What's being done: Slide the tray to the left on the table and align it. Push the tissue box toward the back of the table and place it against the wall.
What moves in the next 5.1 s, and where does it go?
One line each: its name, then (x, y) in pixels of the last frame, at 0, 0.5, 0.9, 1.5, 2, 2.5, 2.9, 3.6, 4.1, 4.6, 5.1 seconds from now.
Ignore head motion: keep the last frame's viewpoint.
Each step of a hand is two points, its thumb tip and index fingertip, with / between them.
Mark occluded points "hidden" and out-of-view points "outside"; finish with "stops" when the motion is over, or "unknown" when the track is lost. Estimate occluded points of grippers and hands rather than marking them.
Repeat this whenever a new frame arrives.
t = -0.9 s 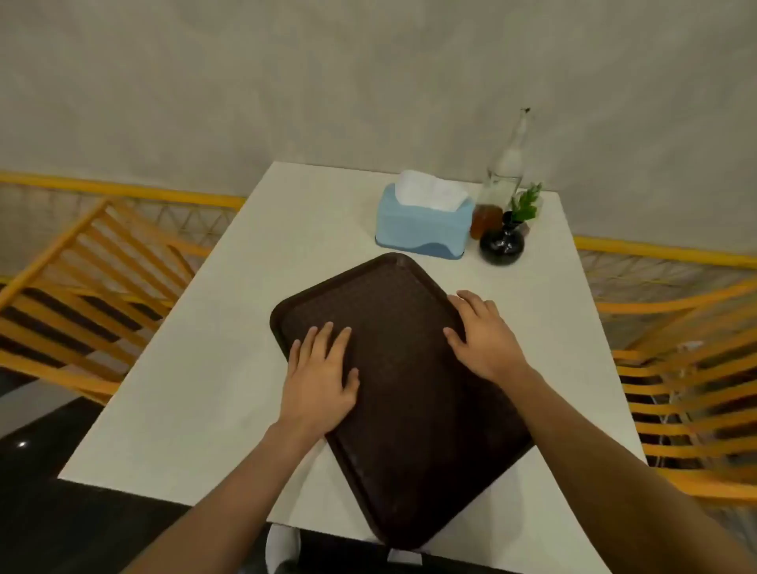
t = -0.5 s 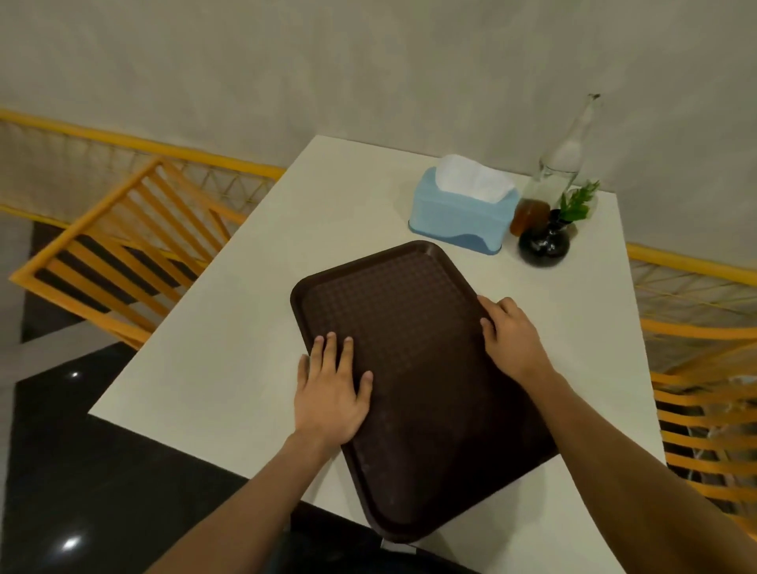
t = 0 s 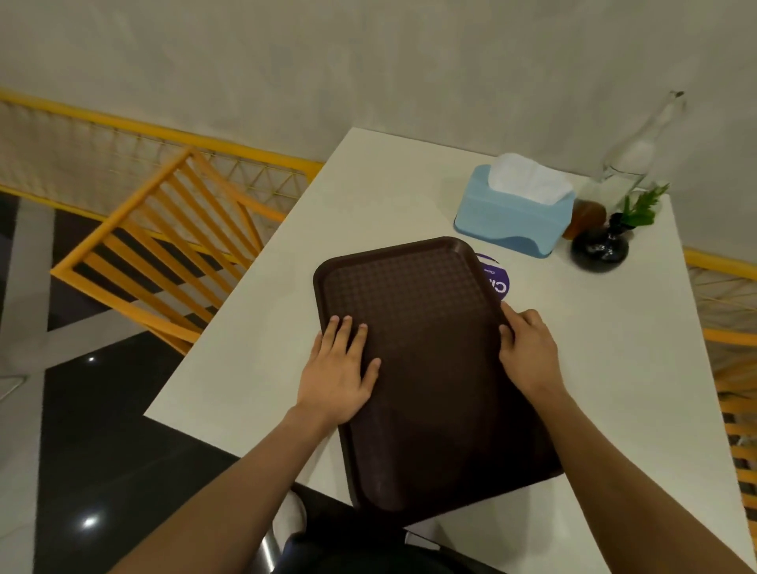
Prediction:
dark brown tray: (422, 367) (371, 337) (344, 331) (338, 294) (331, 311) (334, 314) (325, 313) (326, 318) (328, 292) stops
left hand: (378, 355)/(362, 323) (282, 327)/(284, 294) (257, 307)/(262, 282) (259, 272)/(261, 245) (246, 288)/(249, 262) (248, 295)/(252, 265) (239, 296)/(242, 266) (245, 298)/(246, 266) (324, 255)/(331, 226) (477, 219)/(463, 183) (498, 227)/(469, 187)
right hand: (505, 326)/(507, 303) (451, 330)/(463, 307) (401, 354)/(437, 332) (387, 304)/(421, 283) (372, 330)/(414, 309) (375, 334)/(418, 311) (368, 334)/(410, 311) (371, 338)/(414, 316) (473, 335)/(476, 316) (539, 237)/(571, 221) (526, 240)/(564, 212)

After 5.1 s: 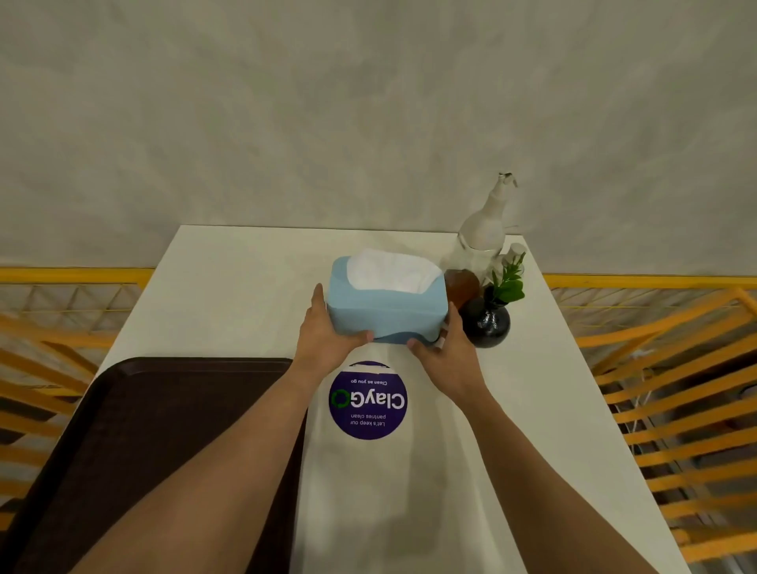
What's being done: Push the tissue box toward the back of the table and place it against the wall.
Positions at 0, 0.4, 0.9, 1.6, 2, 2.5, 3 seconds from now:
light blue tissue box: (387, 298) (376, 295) (266, 266) (195, 244) (212, 244) (220, 226) (223, 224)
left hand: (375, 334)/(331, 288) (356, 325)/(327, 295) (236, 294)/(210, 266) (156, 271)/(138, 244) (173, 266)/(156, 244) (181, 258)/(170, 243) (180, 257)/(159, 237)
right hand: (409, 338)/(438, 298) (403, 329)/(424, 302) (294, 295)/(316, 271) (209, 268)/(245, 251) (225, 266)/(260, 249) (237, 255)/(262, 232) (244, 250)/(265, 232)

